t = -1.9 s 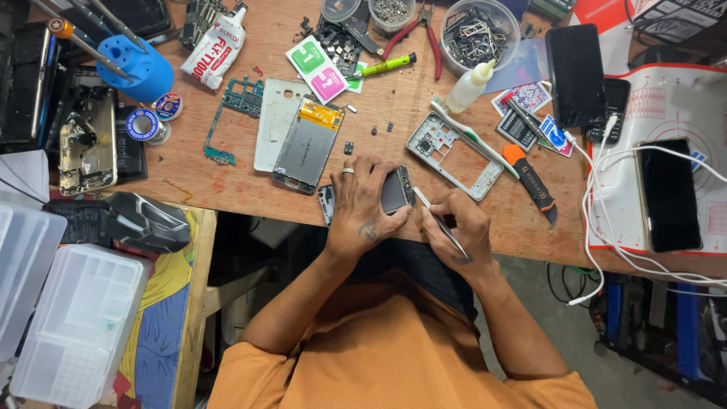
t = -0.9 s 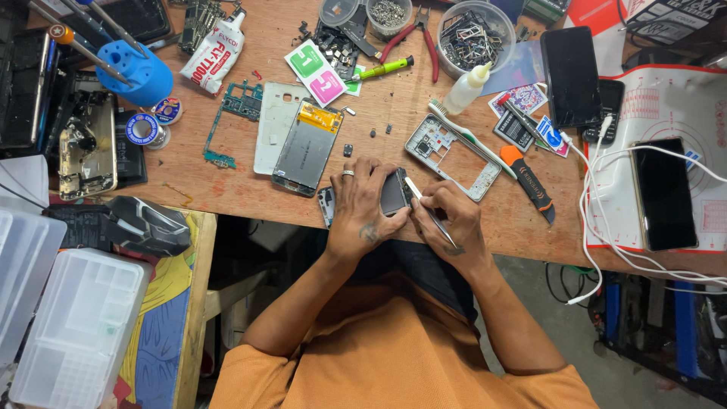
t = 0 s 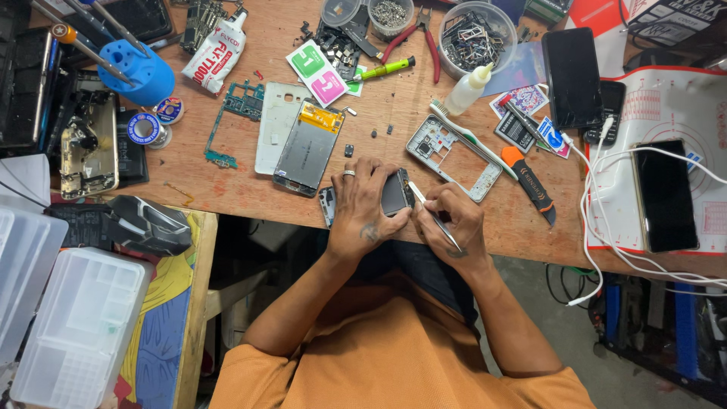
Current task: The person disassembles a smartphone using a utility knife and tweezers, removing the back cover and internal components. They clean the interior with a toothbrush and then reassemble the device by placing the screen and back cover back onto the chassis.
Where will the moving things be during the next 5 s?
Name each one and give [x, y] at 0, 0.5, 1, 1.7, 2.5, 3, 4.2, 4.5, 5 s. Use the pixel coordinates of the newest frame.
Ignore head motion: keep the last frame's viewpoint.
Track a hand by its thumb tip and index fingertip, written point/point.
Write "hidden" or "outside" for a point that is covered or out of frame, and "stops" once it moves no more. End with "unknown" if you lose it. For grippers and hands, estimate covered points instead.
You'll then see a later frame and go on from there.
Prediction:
grey phone chassis plate: [384, 195] [383, 196] [384, 199] [366, 180] [341, 161] [352, 157] [355, 163] [361, 166] [370, 173]
metal tweezers: [435, 217] [432, 216] [445, 203] [470, 200] [431, 180] [439, 179] stops
white and green toothbrush: [474, 140] [474, 140] [474, 140] [474, 140] [474, 140] [473, 134] [438, 197] [457, 169] [444, 181]
left hand: [409, 215]/[394, 169] [407, 215]/[394, 168] [410, 214]/[397, 171] [389, 197]/[395, 196] [371, 172]/[371, 171] [381, 169]/[383, 172] [378, 176]/[376, 176] [381, 180]/[378, 177] [386, 191]/[383, 182]
right hand: [418, 204]/[431, 210] [417, 202]/[432, 210] [413, 197]/[421, 184] [431, 191]/[430, 172] [432, 200]/[447, 186] [478, 141]/[486, 140] [449, 193]/[457, 197] [463, 174]/[470, 180] [449, 178]/[459, 185]

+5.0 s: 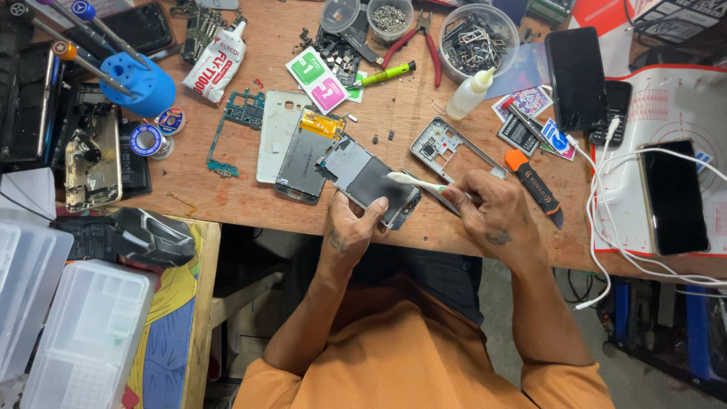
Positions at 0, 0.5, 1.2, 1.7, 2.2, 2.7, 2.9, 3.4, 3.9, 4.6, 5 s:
grey phone chassis plate: [368, 182] [379, 189] [383, 185] [383, 183] [380, 176] [377, 182] [376, 181] [373, 180] [371, 184] [367, 184] [387, 189]
white and green toothbrush: [443, 190] [445, 165] [416, 171] [410, 176] [397, 186] [416, 166] [416, 168] [420, 161] [415, 163] [442, 170] [495, 145]
left hand: [384, 200]/[381, 191] [390, 213]/[388, 194] [393, 209]/[397, 192] [390, 203]/[388, 190] [392, 197]/[392, 185] [389, 190]/[391, 181] [390, 189]/[392, 180] [381, 182]/[387, 180] [374, 178]/[387, 180] [363, 175]/[379, 181] [394, 188]/[389, 175]
right hand: [448, 186]/[458, 193] [430, 184]/[430, 185] [412, 186]/[417, 186] [414, 187]/[421, 182] [410, 191]/[418, 184] [409, 187]/[411, 184] [408, 184]/[413, 181] [411, 174]/[408, 182] [403, 194]/[400, 182] [448, 182]/[440, 174] [493, 154]/[501, 143]

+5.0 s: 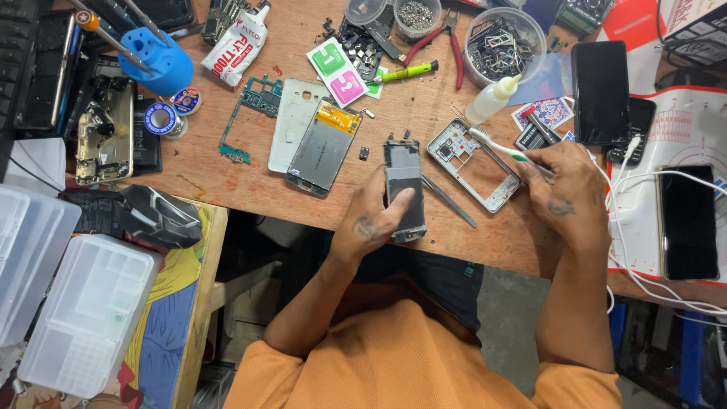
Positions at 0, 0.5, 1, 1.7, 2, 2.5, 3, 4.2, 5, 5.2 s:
grey phone chassis plate: [404, 190] [414, 187] [413, 185] [413, 185] [413, 185] [410, 178] [428, 193] stops
phone screen with orange flex cable: [324, 148] [324, 148] [328, 149] [319, 147] [309, 156] [301, 162] [341, 155] [376, 162] [394, 190] [395, 192]
white phone back cover: [293, 125] [293, 125] [293, 125] [293, 125] [289, 111] [294, 104] [301, 137] stops
green and pink wipe packet: [337, 72] [337, 72] [337, 72] [330, 77] [329, 87] stops
left hand: [412, 189]/[407, 175] [406, 201]/[394, 168] [349, 179]/[314, 137] [334, 171]/[294, 133] [303, 165]/[282, 136] [284, 160]/[264, 140] [328, 165]/[309, 148] [348, 134]/[364, 148] [394, 180]/[398, 167] [395, 180]/[398, 167]
right hand: [514, 164]/[523, 154] [509, 161]/[516, 150] [469, 176]/[480, 165] [456, 200]/[459, 197] [450, 200]/[455, 194] [406, 207]/[415, 180] [377, 185]/[370, 159] [400, 190]/[394, 170] [414, 171]/[414, 141] [415, 170]/[414, 142]

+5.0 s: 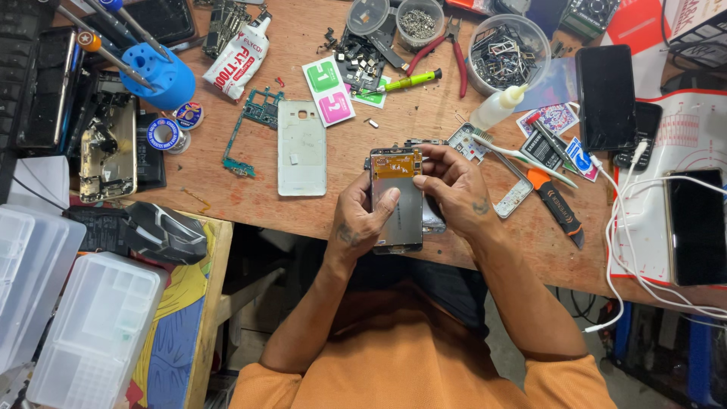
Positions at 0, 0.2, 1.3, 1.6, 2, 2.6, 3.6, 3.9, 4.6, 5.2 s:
right hand: [417, 181]/[415, 150] [417, 180]/[416, 151] [422, 175]/[418, 154] [424, 174]/[419, 154] [423, 179]/[418, 153] [423, 183]/[419, 156] [425, 187]/[421, 159] [423, 184]/[419, 158] [428, 170]/[424, 150] [436, 154]/[428, 154]

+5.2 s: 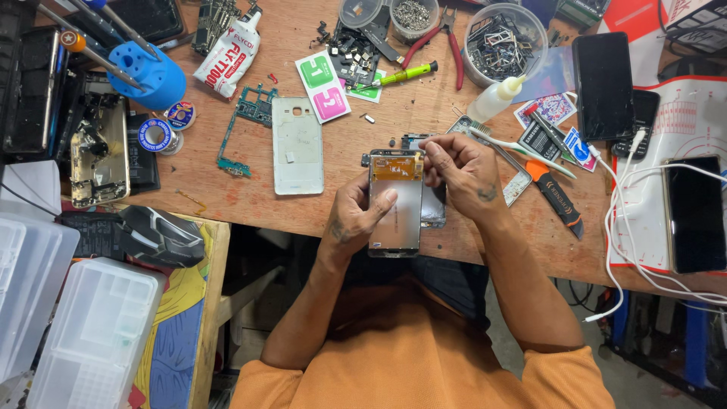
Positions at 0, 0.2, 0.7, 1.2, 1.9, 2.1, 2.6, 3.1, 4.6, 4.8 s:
phone screen with orange flex cable: [395, 202] [388, 185] [391, 159] [403, 150] [406, 145] [406, 146] [409, 143] [414, 143] [408, 148] [403, 154]
left hand: [395, 194]/[401, 177] [384, 178]/[389, 163] [383, 175]/[388, 146] [385, 156]/[383, 157] [412, 186]/[397, 168] [402, 163]/[394, 177] [421, 185]/[399, 176] [397, 157]/[402, 182] [407, 158]/[386, 159] [387, 129]/[369, 149]
right hand: [431, 147]/[423, 148] [417, 169]/[417, 151] [391, 208]/[402, 150] [441, 158]/[408, 145] [431, 155]/[410, 154] [430, 157]/[409, 156] [433, 156]/[413, 151] [438, 154]/[418, 154] [429, 161]/[408, 157] [427, 164]/[404, 162]

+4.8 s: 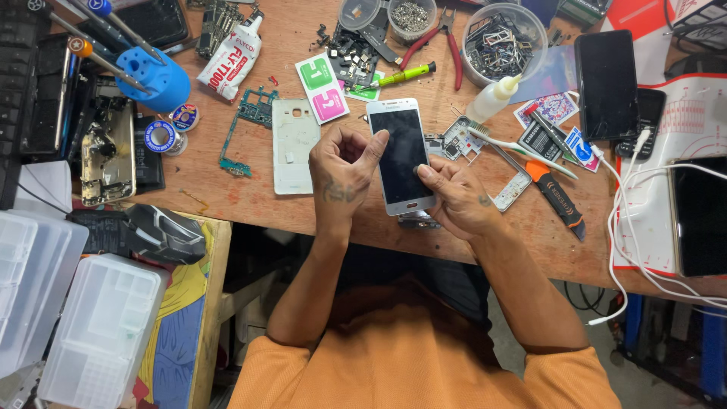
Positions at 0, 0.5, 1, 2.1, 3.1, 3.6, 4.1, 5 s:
phone screen with orange flex cable: [401, 157] [404, 150] [422, 131] [420, 135] [419, 128] stops
left hand: [385, 133]/[367, 152] [390, 157]/[387, 160] [413, 196]/[416, 167] [418, 197]/[413, 158] outside outside [406, 184]/[403, 155] [414, 189]/[413, 162]
right hand: [425, 166]/[403, 165] [419, 170]/[415, 141] [441, 185]/[417, 139] [429, 192]/[417, 138] [417, 191]/[418, 135] [416, 188]/[419, 130] [417, 183]/[422, 131] [423, 185]/[411, 138]

